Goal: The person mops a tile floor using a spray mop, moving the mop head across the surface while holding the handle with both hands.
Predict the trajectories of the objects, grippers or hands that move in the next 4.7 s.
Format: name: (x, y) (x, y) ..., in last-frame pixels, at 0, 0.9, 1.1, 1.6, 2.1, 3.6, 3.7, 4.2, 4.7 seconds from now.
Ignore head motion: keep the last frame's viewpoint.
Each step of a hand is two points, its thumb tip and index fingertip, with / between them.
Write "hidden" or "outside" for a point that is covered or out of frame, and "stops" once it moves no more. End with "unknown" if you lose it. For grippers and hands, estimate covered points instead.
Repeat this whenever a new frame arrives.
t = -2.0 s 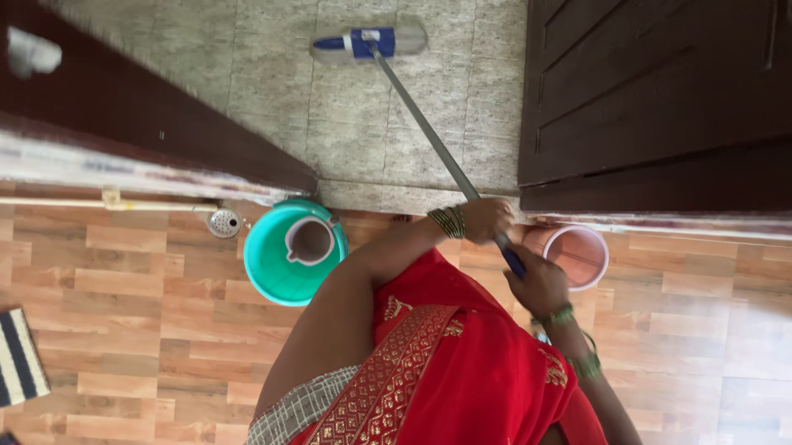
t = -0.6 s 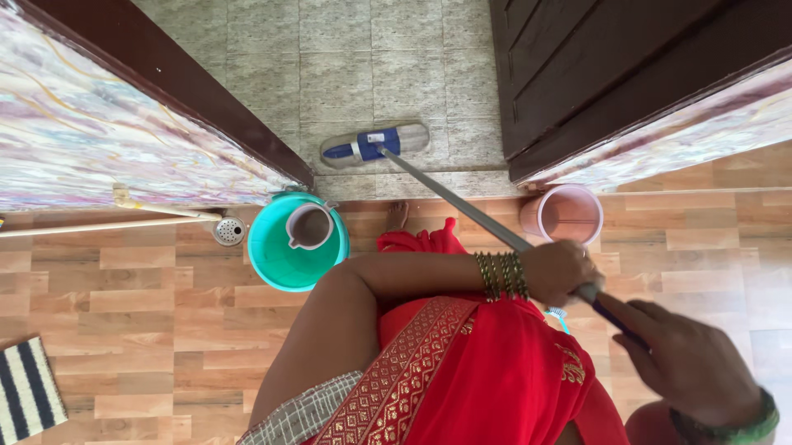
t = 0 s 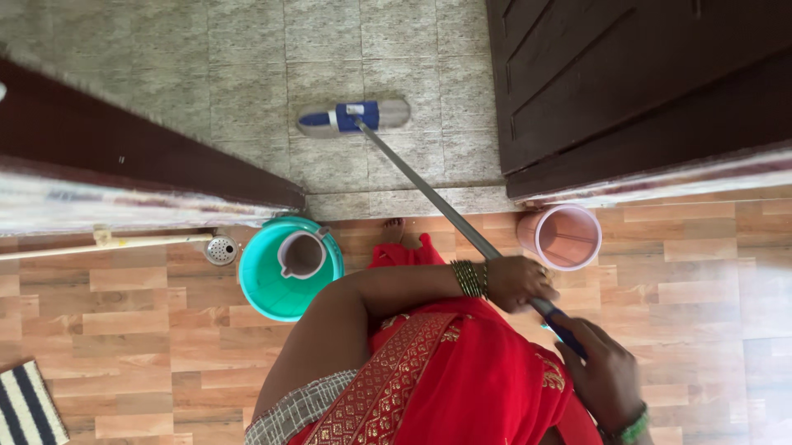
spray mop with grey pole and blue flat head: (433, 197) (394, 84) (419, 132) (491, 224) (505, 250) (470, 160) (477, 181) (516, 256) (513, 218)
left hand: (532, 305)/(547, 299) (450, 166)/(458, 156) (489, 243)/(494, 219) (617, 384)/(602, 354) (604, 428)/(617, 395) (508, 294)/(539, 270) (519, 319)/(550, 299) (605, 416)/(632, 406) (587, 379)/(618, 373)
right hand: (558, 342)/(561, 319) (461, 193)/(457, 164) (493, 249)/(497, 221) (617, 391)/(630, 357) (625, 427)/(642, 403) (522, 296)/(538, 277) (536, 323)/(554, 303) (635, 437)/(652, 414) (613, 389)/(626, 373)

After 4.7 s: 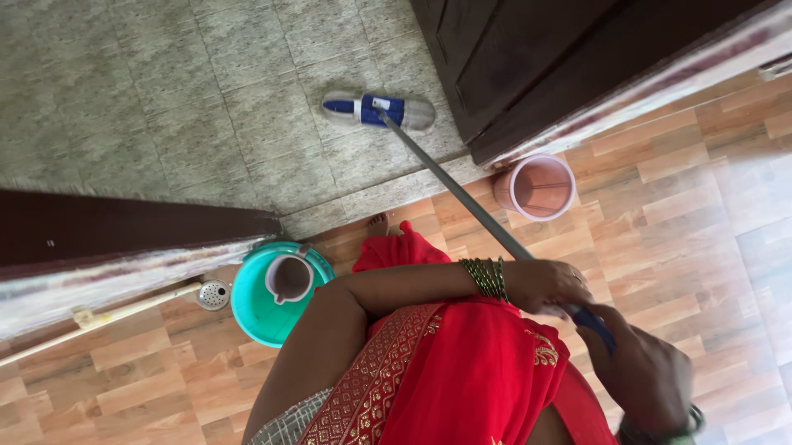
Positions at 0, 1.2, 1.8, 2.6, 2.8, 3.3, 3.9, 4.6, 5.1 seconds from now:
spray mop with grey pole and blue flat head: (454, 188) (413, 138) (458, 218) (420, 129) (400, 87) (390, 89) (474, 206) (438, 159) (387, 61)
left hand: (565, 323)/(592, 309) (480, 250)/(485, 244) (572, 338)/(595, 332) (496, 227)/(494, 226) (457, 167)/(460, 172) (445, 188)/(450, 178) (594, 335)/(611, 301) (514, 254)/(528, 249) (444, 144)/(448, 128)
right hand: (582, 328)/(592, 309) (486, 270)/(489, 245) (596, 370)/(599, 330) (494, 250)/(499, 223) (459, 193)/(459, 168) (448, 207)/(452, 183) (617, 338)/(618, 303) (525, 279)/(531, 253) (446, 152)/(450, 130)

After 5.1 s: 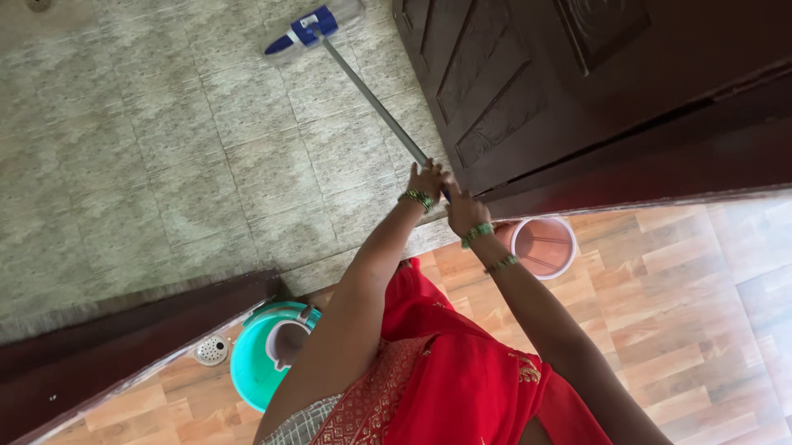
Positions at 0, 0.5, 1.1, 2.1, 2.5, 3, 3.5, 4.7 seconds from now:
spray mop with grey pole and blue flat head: (387, 117) (408, 167) (476, 283) (422, 179) (388, 134) (411, 187) (443, 277) (359, 163)
left hand: (445, 195)/(449, 179) (478, 276)/(482, 264) (625, 434)/(636, 405) (505, 280)/(508, 275) (428, 208)/(432, 202) (468, 265)/(468, 261) (594, 383)/(578, 352) (401, 208)/(404, 206)
right hand: (448, 206)/(451, 185) (477, 284)/(481, 264) outside/(640, 408) (496, 302)/(512, 284) (432, 235)/(426, 213) (482, 306)/(467, 284) (630, 430)/(606, 376) (398, 252)/(396, 229)

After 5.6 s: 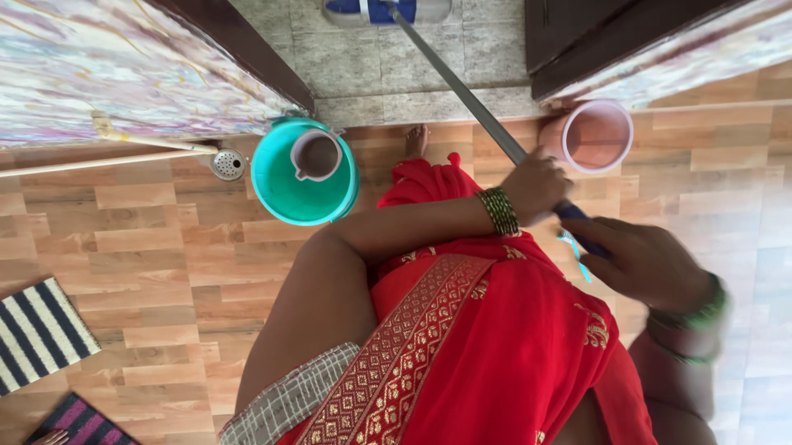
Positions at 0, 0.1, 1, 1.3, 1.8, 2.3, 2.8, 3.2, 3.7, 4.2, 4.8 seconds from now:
spray mop with grey pole and blue flat head: (468, 99) (475, 121) (464, 74) (430, 7) (399, 16) (430, 74) (470, 161) (454, 115) outside (397, 23) (502, 187)
left hand: (561, 200)/(554, 196) (582, 230)/(572, 226) (528, 179)/(524, 173) (463, 91)/(466, 87) (426, 98)/(431, 99) (514, 176)/(510, 165) (576, 291)/(584, 274) (550, 246)/(564, 236) (454, 84)/(455, 69) (449, 122)/(449, 111) (595, 299)/(603, 284)
right hand: (584, 258)/(569, 219) (612, 299)/(597, 250) (535, 219)/(531, 185) (468, 121)/(472, 85) (425, 137)/(426, 93) (527, 228)/(507, 179) (617, 361)/(593, 305) (581, 298)/(570, 256) (467, 116)/(459, 82) (464, 172)/(447, 136) (649, 364)/(631, 305)

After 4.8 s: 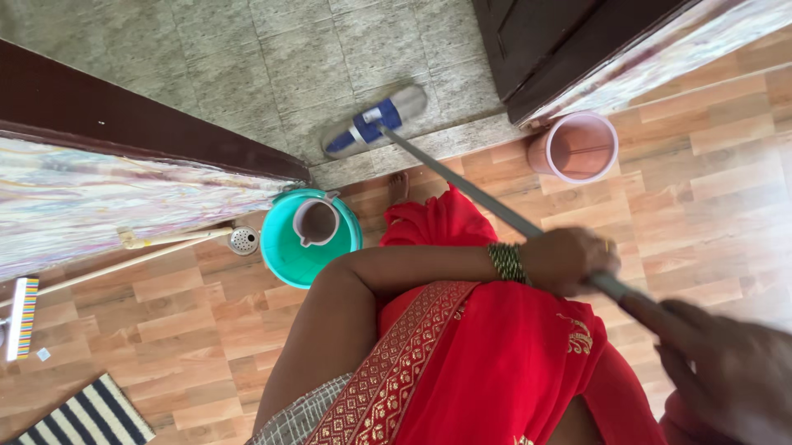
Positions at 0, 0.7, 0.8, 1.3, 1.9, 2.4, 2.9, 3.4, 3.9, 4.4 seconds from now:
spray mop with grey pole and blue flat head: (475, 194) (444, 140) (429, 115) (370, 43) (411, 94) (501, 196) (490, 169) (445, 71) (418, 69) (495, 155)
left hand: (595, 283)/(599, 266) (552, 246)/(558, 230) (527, 215)/(533, 202) (417, 111)/(418, 102) (482, 170)/(484, 166) (594, 314)/(628, 287) (577, 304)/(608, 280) (497, 161)/(499, 156) (456, 160)/(460, 142) (558, 268)/(569, 237)
right hand: (655, 341)/(622, 283) (578, 277)/(581, 250) (552, 245)/(553, 216) (427, 151)/(425, 120) (504, 207)/(502, 173) (668, 355)/(681, 308) (628, 325)/(647, 309) (512, 188)/(529, 167) (469, 183)/(482, 170) (593, 273)/(604, 263)

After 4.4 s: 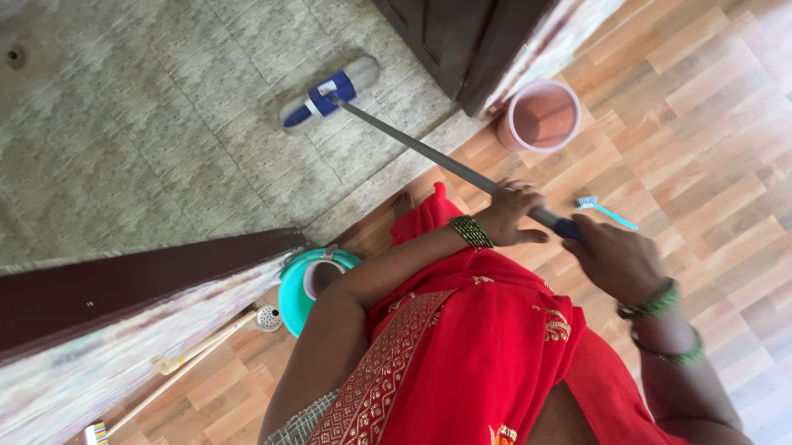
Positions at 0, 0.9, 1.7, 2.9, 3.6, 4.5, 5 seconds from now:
spray mop with grey pole and blue flat head: (437, 158) (444, 157) (360, 58) (466, 204) (383, 81) (397, 117) (447, 183)
left hand: (543, 241)/(542, 207) (562, 259)/(573, 232) (435, 144)/(435, 112) (588, 292)/(620, 279) (448, 140)/(457, 123) (500, 224)/(503, 200) (606, 299)/(620, 272)
right hand: (565, 242)/(575, 227) (588, 273)/(599, 249) (456, 154)/(451, 126) (665, 353)/(668, 310) (475, 174)/(477, 142) (510, 229)/(514, 209) (613, 319)/(627, 291)

